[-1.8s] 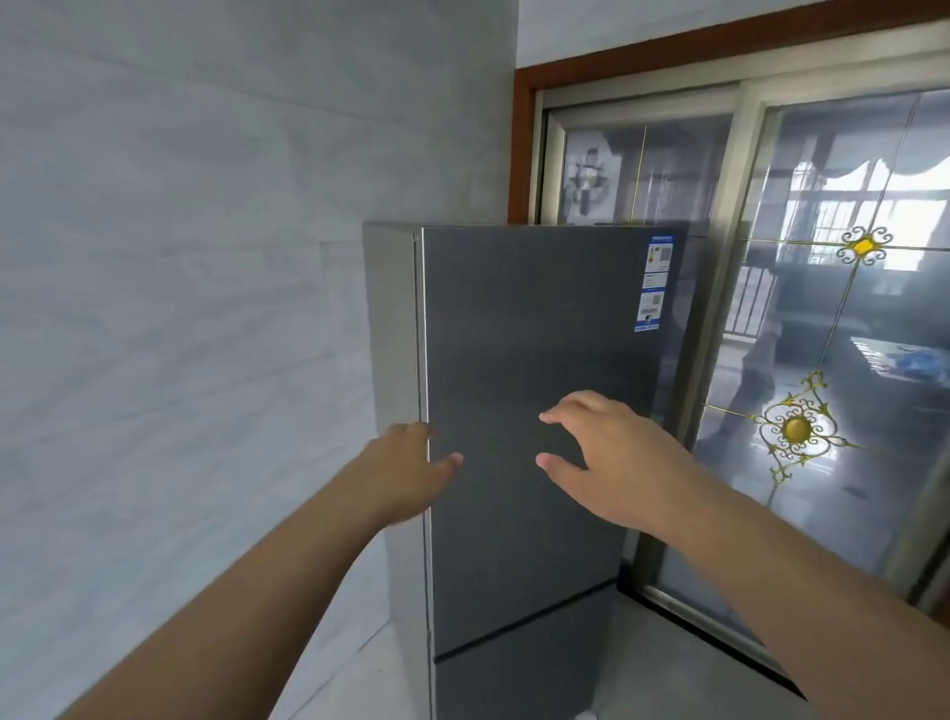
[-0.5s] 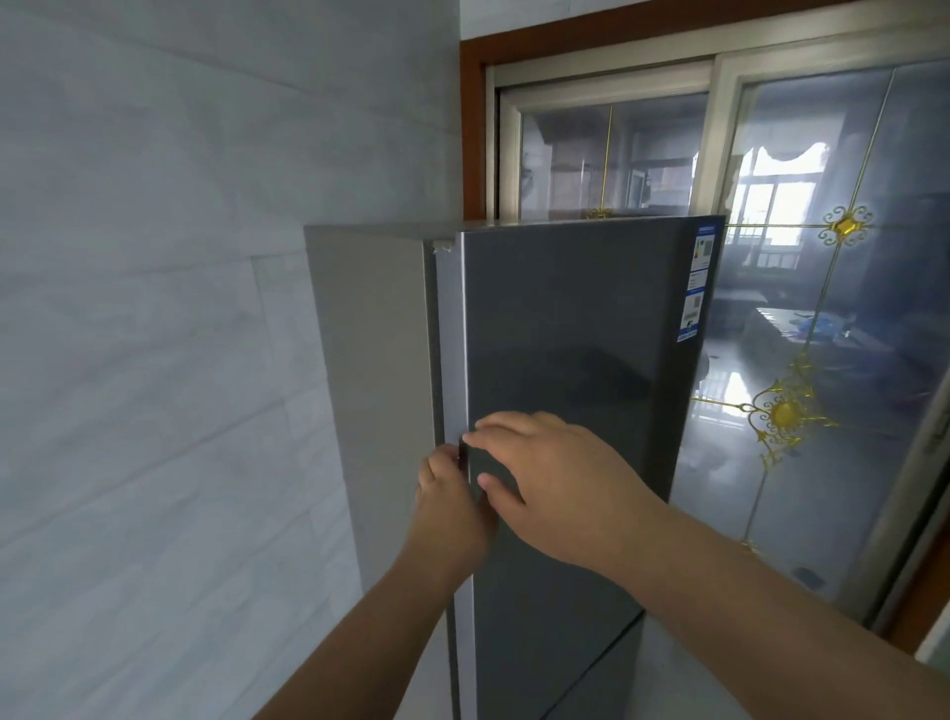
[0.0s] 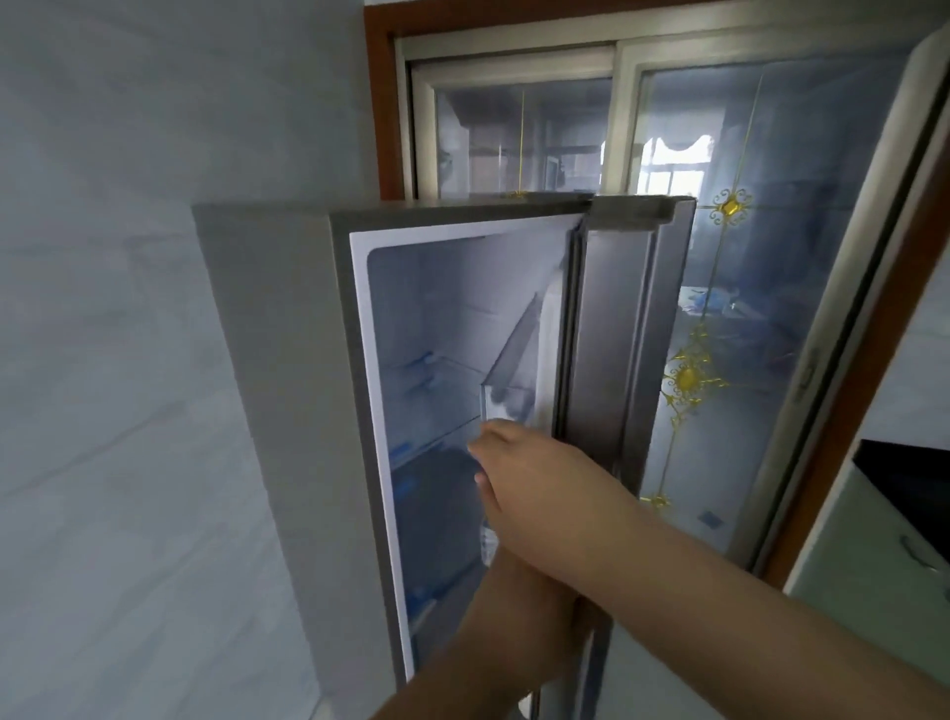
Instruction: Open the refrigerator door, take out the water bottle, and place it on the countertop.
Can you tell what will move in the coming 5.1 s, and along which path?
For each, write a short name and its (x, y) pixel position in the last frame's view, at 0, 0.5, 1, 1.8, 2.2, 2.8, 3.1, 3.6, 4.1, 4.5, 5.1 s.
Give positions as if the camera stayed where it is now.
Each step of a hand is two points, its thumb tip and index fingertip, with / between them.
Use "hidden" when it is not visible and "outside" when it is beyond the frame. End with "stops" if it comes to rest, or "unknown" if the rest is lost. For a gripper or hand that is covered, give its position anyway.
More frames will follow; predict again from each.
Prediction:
grey upper refrigerator door: (609, 430) (729, 394) stops
blue plastic water bottle: hidden (657, 447) (657, 447) (657, 447) (705, 420) (698, 411) (706, 393) (667, 413) (668, 431) (756, 498) outside
teal bottle cap: hidden hidden (641, 407) (641, 407) hidden hidden hidden hidden (702, 362) (838, 449) hidden
left hand: (575, 640)/(560, 598) (669, 581)/(675, 572) (731, 572)/(765, 510) (676, 473)/(679, 432) (666, 432)/(677, 395) (680, 440)/(691, 399) (684, 435)/(703, 383) (663, 447)/(708, 391) (686, 456)/(715, 413) (772, 539)/(815, 467) outside
right hand: (485, 476)/(472, 455) (714, 539)/(706, 516) (835, 571)/(804, 554) (817, 486)/(834, 458) (714, 443)/(731, 418) (698, 447)/(719, 410) (701, 432)/(731, 388) (663, 463)/(706, 414) (684, 520)/(732, 487) (747, 590)/(829, 548) outside

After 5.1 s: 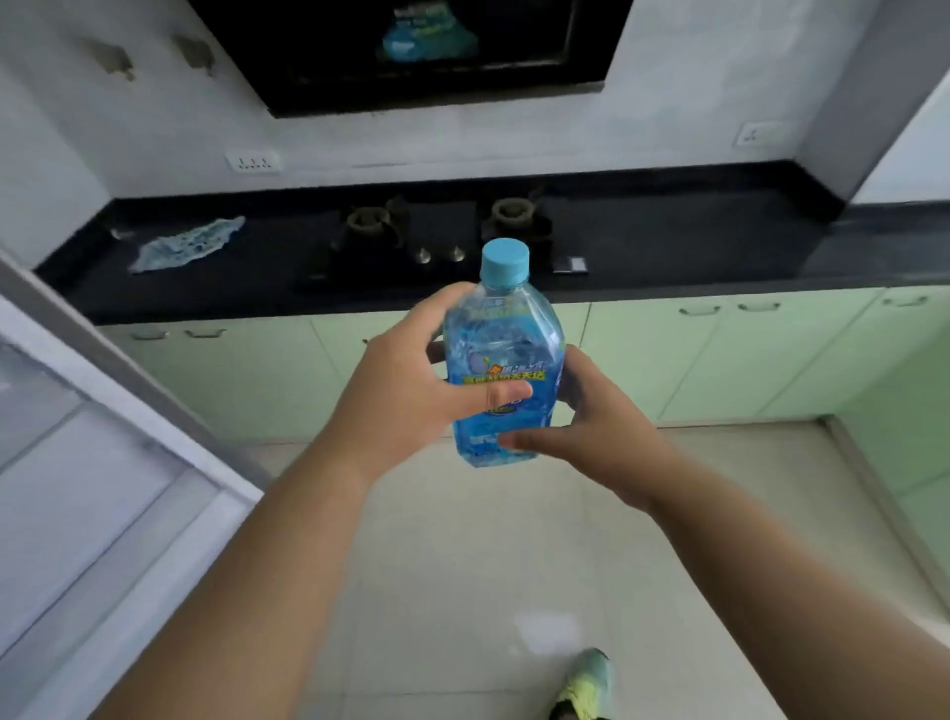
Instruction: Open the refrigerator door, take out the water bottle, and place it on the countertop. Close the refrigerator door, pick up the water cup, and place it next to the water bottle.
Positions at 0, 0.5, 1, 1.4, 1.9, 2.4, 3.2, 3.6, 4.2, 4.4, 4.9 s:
blue plastic water bottle: (502, 364) (758, 280) (842, 223) (859, 172) (857, 133) (814, 118) (768, 155) (761, 171) (771, 160) stops
teal bottle cap: (505, 261) (781, 201) (878, 162) (900, 121) (848, 99) (791, 97) (759, 146) (753, 162) (758, 156) stops
left hand: (529, 390)/(491, 288) (784, 306)/(754, 221) (858, 235)/(849, 178) (873, 170)/(876, 134) (869, 138)/(858, 102) (811, 101)/(807, 75) (762, 151)/(760, 138) (757, 171)/(754, 158) (750, 157)/(737, 141) (743, 122)/(722, 125) (742, 177)/(712, 189)
right hand: (505, 438)/(519, 361) (724, 355)/(745, 298) (807, 286)/(838, 246) (826, 230)/(861, 198) (846, 182)/(859, 147) (799, 171)/(806, 141) (762, 167)/(754, 151) (761, 178)/(749, 166) (774, 157)/(761, 145) (770, 126)/(757, 123) (750, 156)/(721, 155)

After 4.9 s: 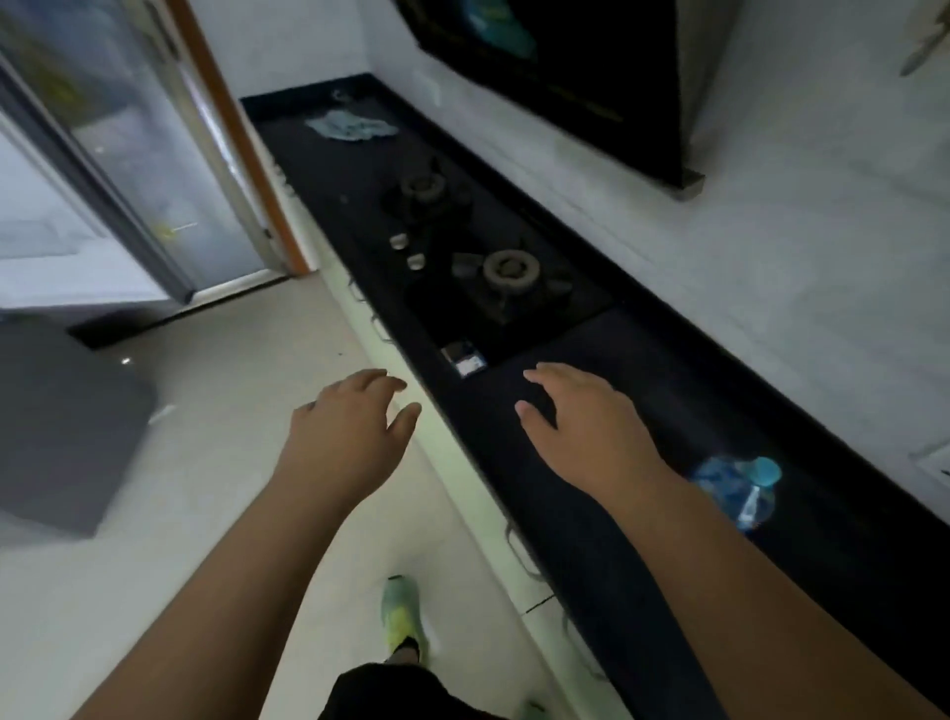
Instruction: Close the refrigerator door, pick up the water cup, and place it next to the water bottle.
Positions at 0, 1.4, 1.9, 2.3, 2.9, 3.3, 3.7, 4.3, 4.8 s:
grey upper refrigerator door: (67, 230) (67, 230) (67, 230) (67, 230) outside outside outside outside outside
left hand: (417, 400)/(405, 380) outside outside outside outside outside outside outside outside
right hand: (523, 403)/(530, 370) outside/(4, 220) outside outside outside outside outside outside outside

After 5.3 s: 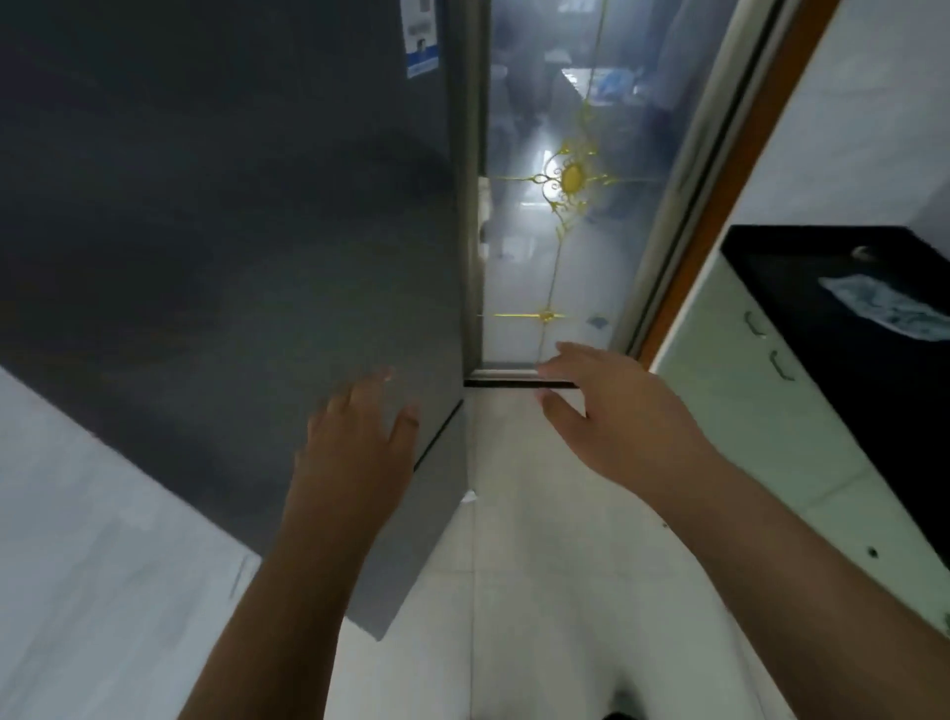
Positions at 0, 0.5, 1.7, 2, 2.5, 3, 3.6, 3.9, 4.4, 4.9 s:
small clear glass cup: (862, 255) (862, 255) (862, 255) (862, 255) (862, 255) (862, 255) (873, 251) (884, 255) outside outside
left hand: (410, 404)/(391, 375) (729, 379)/(712, 358) (765, 233)/(760, 236) (776, 217)/(775, 221) (823, 217)/(820, 218) (860, 234)/(863, 233) (866, 257)/(870, 257) (875, 251)/(881, 259) (944, 215)/outside outside
right hand: (544, 389)/(537, 365) (838, 413)/(846, 397) (837, 261)/(856, 261) (842, 256)/(860, 260) (872, 241)/(884, 245) (882, 246)/(890, 251) (883, 254)/(894, 261) (887, 256)/(899, 264) (941, 229)/outside (949, 213)/outside

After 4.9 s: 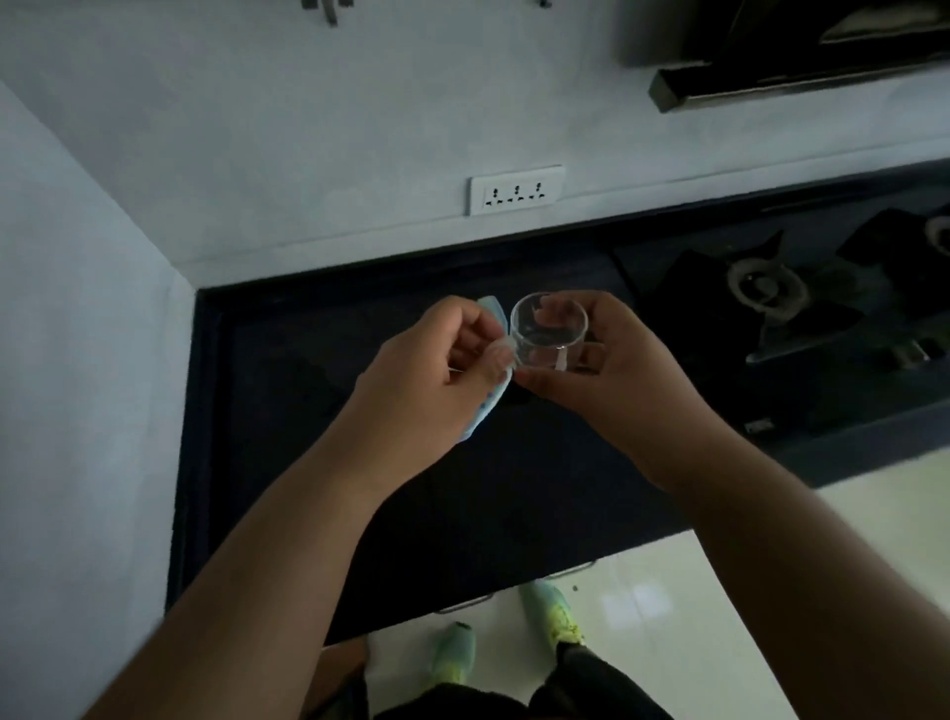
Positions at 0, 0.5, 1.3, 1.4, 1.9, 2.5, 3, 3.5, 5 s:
small clear glass cup: (548, 333) outside hidden hidden outside outside outside outside outside
left hand: (510, 348)/(503, 335) (921, 478)/(936, 475) outside outside outside outside outside outside outside
right hand: (515, 379)/(540, 314) (904, 523)/outside unknown

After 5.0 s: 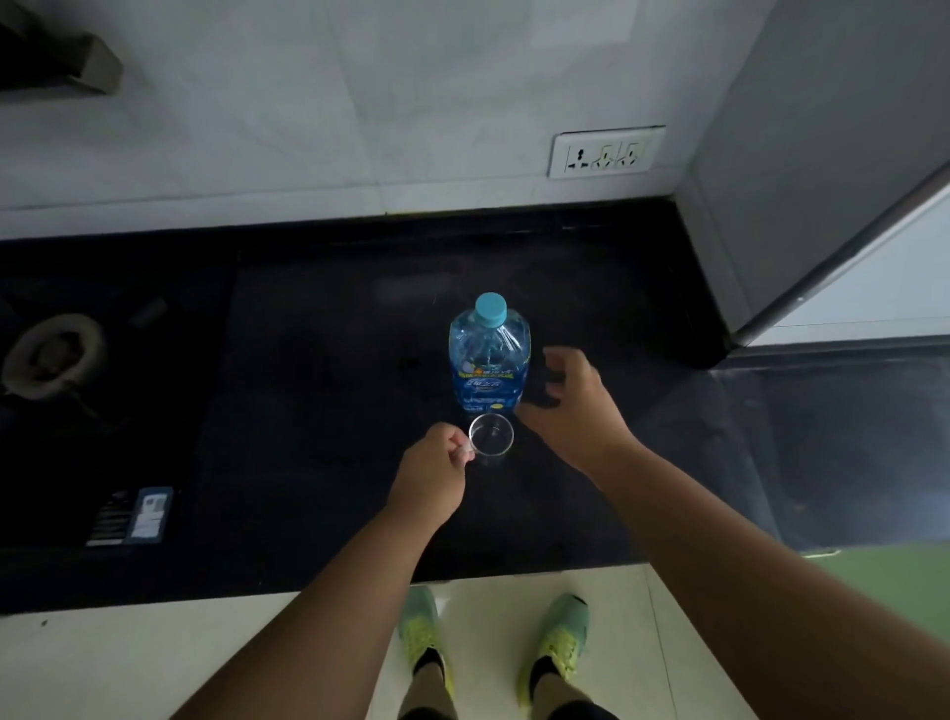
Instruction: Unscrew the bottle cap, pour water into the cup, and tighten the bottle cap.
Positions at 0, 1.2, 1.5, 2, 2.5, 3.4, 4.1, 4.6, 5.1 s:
blue plastic water bottle: (488, 361) (528, 188) (560, 53) outside (24, 26) (194, 44) outside outside (580, 34)
teal bottle cap: (490, 309) outside hidden hidden hidden hidden hidden outside outside
left hand: (459, 448)/(466, 448) (566, 299)/outside unknown
right hand: (513, 407)/(547, 350) (514, 249)/outside unknown

